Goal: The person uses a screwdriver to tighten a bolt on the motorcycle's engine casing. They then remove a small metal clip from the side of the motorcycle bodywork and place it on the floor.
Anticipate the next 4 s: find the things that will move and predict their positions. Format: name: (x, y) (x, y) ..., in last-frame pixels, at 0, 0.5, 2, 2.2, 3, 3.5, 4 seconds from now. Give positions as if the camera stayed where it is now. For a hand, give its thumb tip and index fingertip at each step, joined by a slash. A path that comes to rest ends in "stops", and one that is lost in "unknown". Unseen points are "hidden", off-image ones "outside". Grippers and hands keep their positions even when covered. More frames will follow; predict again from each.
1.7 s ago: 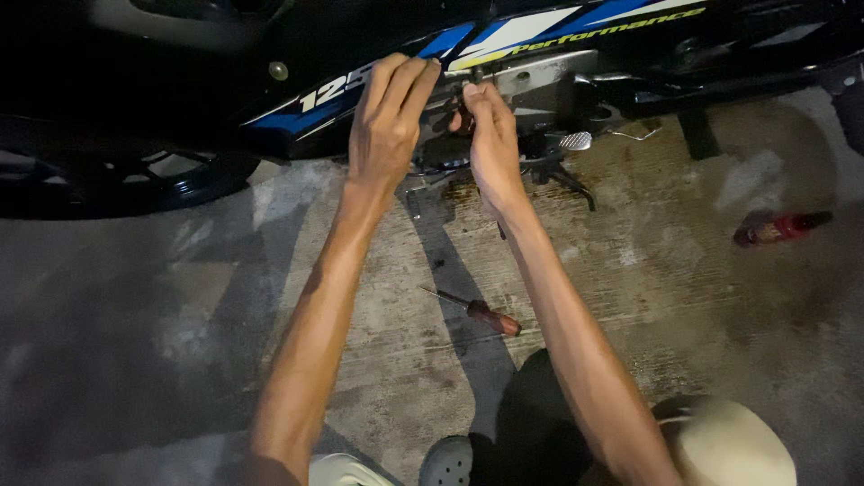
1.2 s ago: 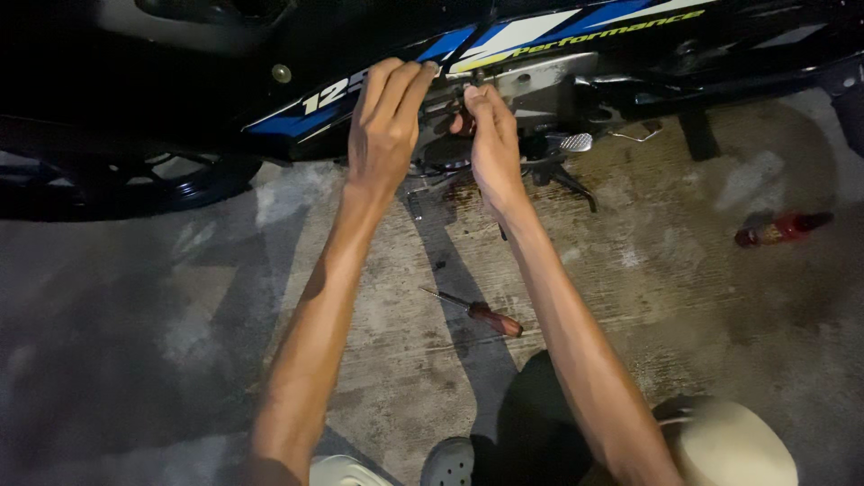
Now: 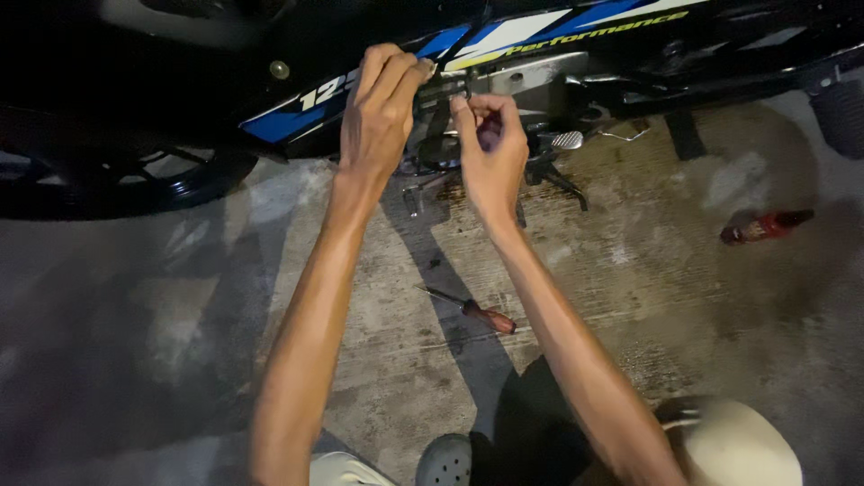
left hand: (417, 81)/(427, 62) (427, 76)/(427, 55) (423, 71)/(415, 58) (422, 76)/(416, 61) (415, 78)/(406, 63) (429, 72)/(426, 51) (439, 62)/(427, 68)
right hand: (462, 102)/(471, 110) (437, 263)/(449, 260) (452, 102)/(457, 100) (447, 92)/(450, 96) (461, 87)/(453, 95) (463, 84)/(454, 92) (464, 84)/(455, 88)

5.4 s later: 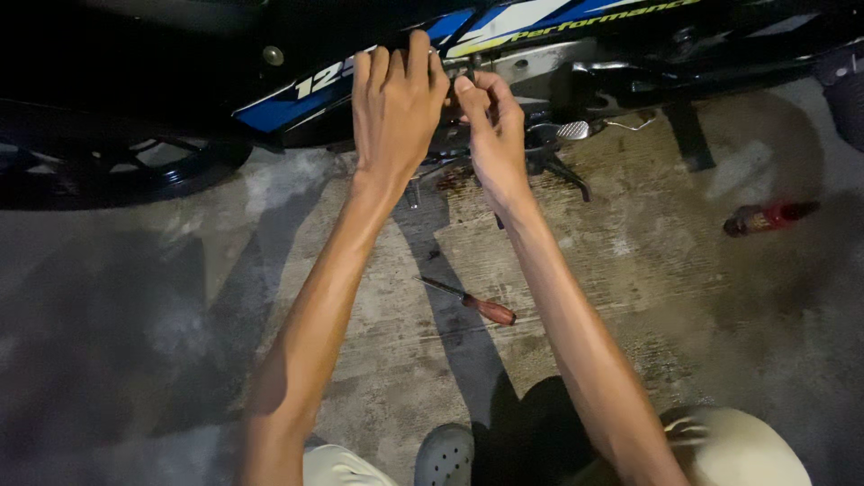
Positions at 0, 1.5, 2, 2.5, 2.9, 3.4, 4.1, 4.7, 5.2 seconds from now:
left hand: (437, 56)/(420, 43) (433, 64)/(420, 67) (438, 68)/(420, 54) (440, 61)/(420, 62) (437, 63)/(424, 58) (434, 62)/(423, 61) (436, 56)/(419, 76) (437, 60)/(419, 65) (380, 122)/(372, 134)

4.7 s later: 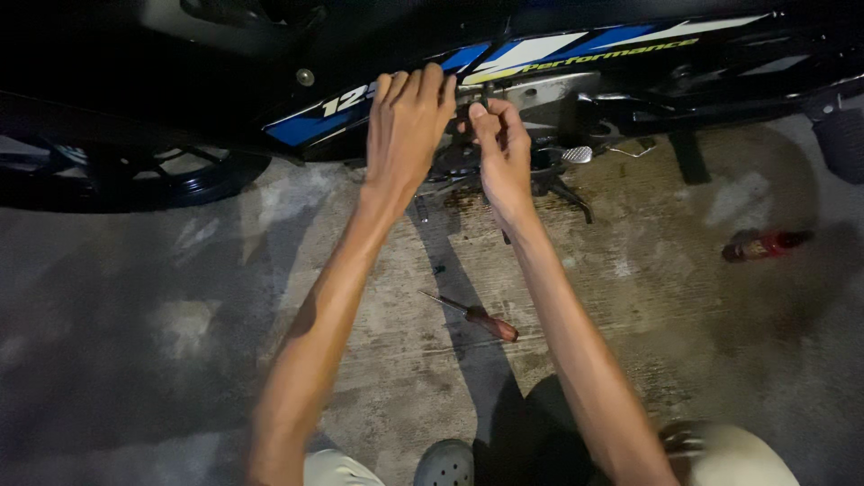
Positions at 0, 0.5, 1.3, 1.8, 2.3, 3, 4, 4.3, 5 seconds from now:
small metal hex key: hidden hidden (363, 247) (334, 238) (335, 226) (311, 219) (326, 170) (328, 169) (319, 179)
left hand: (452, 85)/(435, 89) (397, 140)/(389, 150) (360, 244)/(370, 254) (322, 220)/(333, 225) (314, 196)/(261, 176) (303, 196)/(275, 191) (314, 177)/(285, 162) (315, 180)/(286, 166) (305, 182)/(277, 177)
right hand: (477, 109)/(470, 111) (469, 104)/(477, 112) (364, 256)/(369, 244) (340, 239)/(342, 245) (340, 227)/(339, 228) (317, 228)/(320, 215) (330, 179)/(327, 165) (330, 180)/(330, 167) (324, 183)/(332, 177)

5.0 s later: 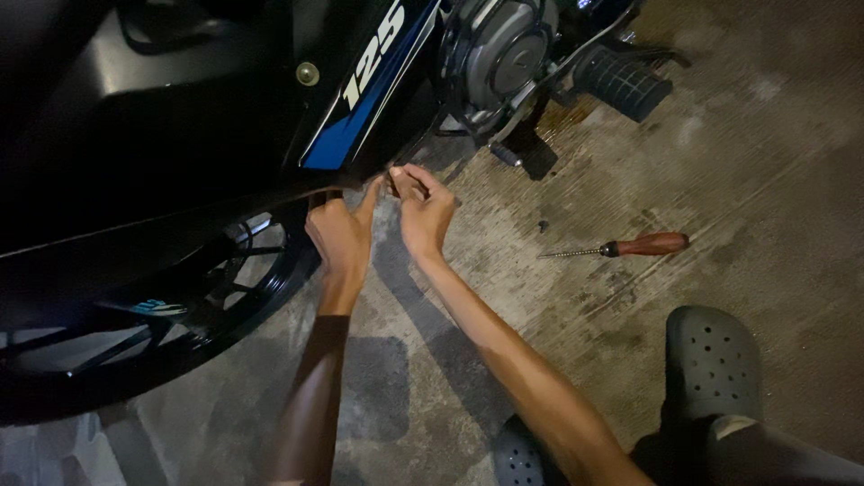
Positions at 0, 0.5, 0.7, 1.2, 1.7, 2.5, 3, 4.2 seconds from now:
small metal hex key: (390, 174) (387, 179) (387, 181) (388, 182) (385, 184) (385, 188) (383, 185) (440, 224)
left hand: (379, 180)/(350, 194) (379, 182)/(350, 193) (380, 183)/(352, 193) (378, 181)/(350, 199) (377, 185)/(359, 176) (381, 201)/(374, 195) (381, 192)/(372, 186) (385, 182)/(354, 166)
right hand: (398, 172)/(401, 166) (393, 173)/(397, 169) (394, 173)/(395, 172) (394, 173)/(393, 171) (388, 174)/(386, 174) (388, 176)/(388, 180) (390, 177)/(388, 175) (450, 221)/(439, 225)

